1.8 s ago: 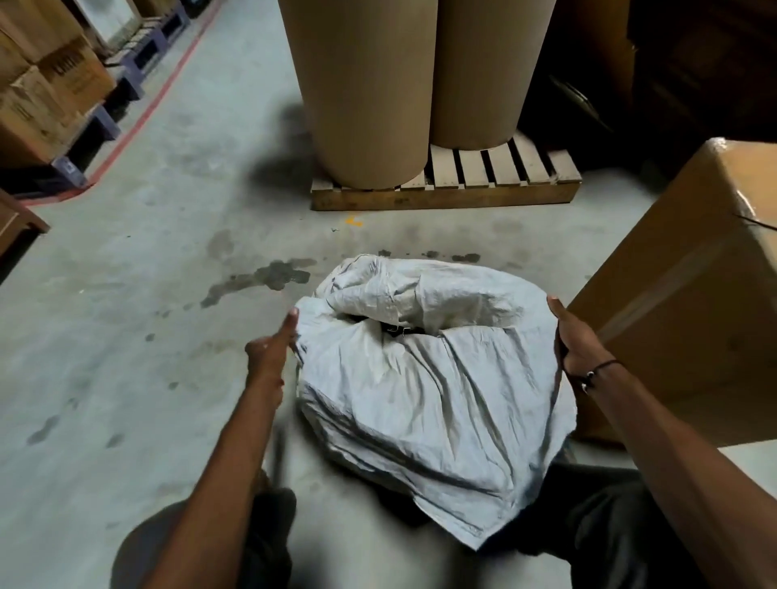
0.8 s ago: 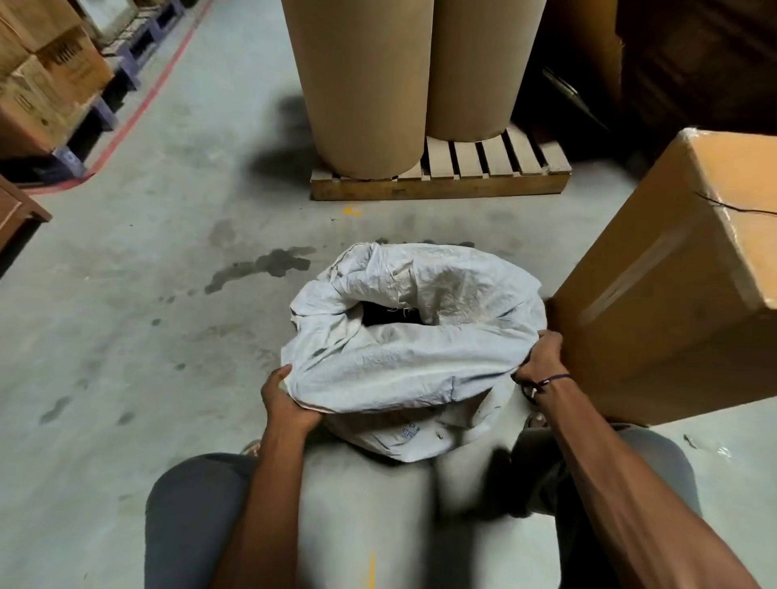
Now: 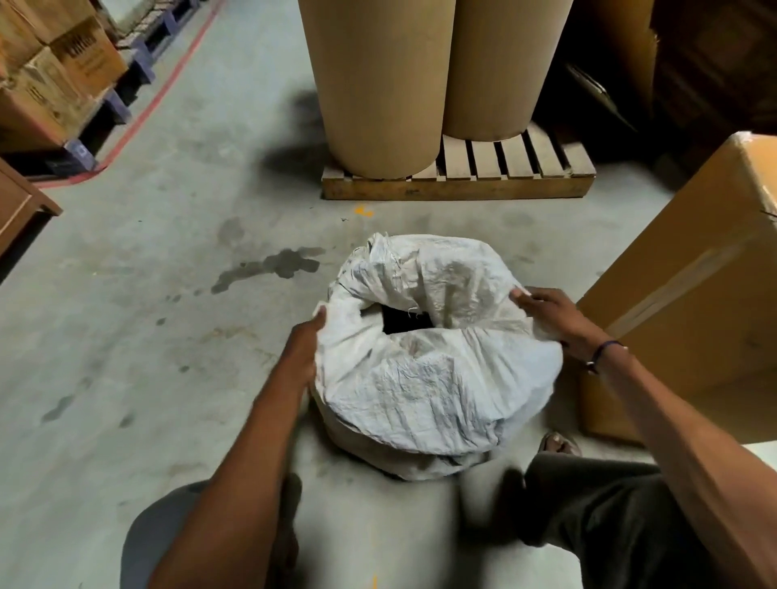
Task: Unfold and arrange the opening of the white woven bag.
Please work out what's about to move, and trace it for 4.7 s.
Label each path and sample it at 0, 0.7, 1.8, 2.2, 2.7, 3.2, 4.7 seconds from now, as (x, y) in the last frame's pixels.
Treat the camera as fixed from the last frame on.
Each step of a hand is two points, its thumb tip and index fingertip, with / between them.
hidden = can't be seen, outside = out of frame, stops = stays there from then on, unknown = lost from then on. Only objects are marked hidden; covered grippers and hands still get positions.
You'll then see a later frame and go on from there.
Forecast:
white woven bag: (433, 356) (429, 359) (431, 360) (430, 356) (431, 363) (432, 372) (421, 360)
left hand: (327, 309)/(335, 324) (407, 287)/(397, 286) (353, 342)/(351, 308) (337, 298)/(349, 292) (359, 385)/(318, 359) (405, 437)/(387, 374) (350, 365)/(369, 325)
right hand: (511, 291)/(510, 310) (484, 307)/(503, 286) (491, 324)/(488, 288) (514, 300)/(512, 290) (495, 338)/(515, 305) (463, 409)/(486, 354) (514, 348)/(491, 302)

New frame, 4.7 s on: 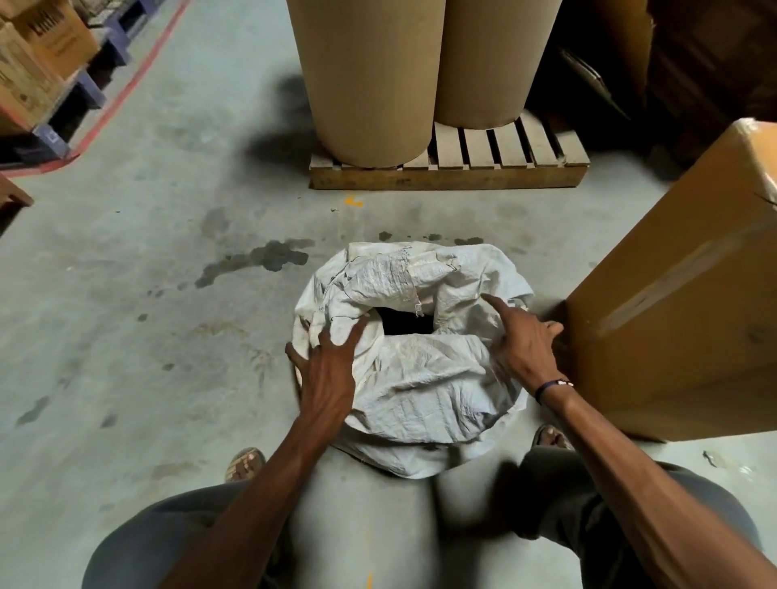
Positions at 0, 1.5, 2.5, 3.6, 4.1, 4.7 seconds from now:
white woven bag: (415, 357) (420, 347) (424, 349) (427, 337) stops
left hand: (341, 364)/(361, 321) (393, 368)/(393, 304) (410, 386)/(346, 352) (285, 318)/(309, 220) (361, 334)/(345, 281) (401, 453)/(392, 426)
right hand: (511, 344)/(487, 296) (466, 365)/(450, 296) (446, 324)/(413, 258) (535, 352)/(534, 231) (488, 320)/(468, 290) (494, 335)/(481, 242)

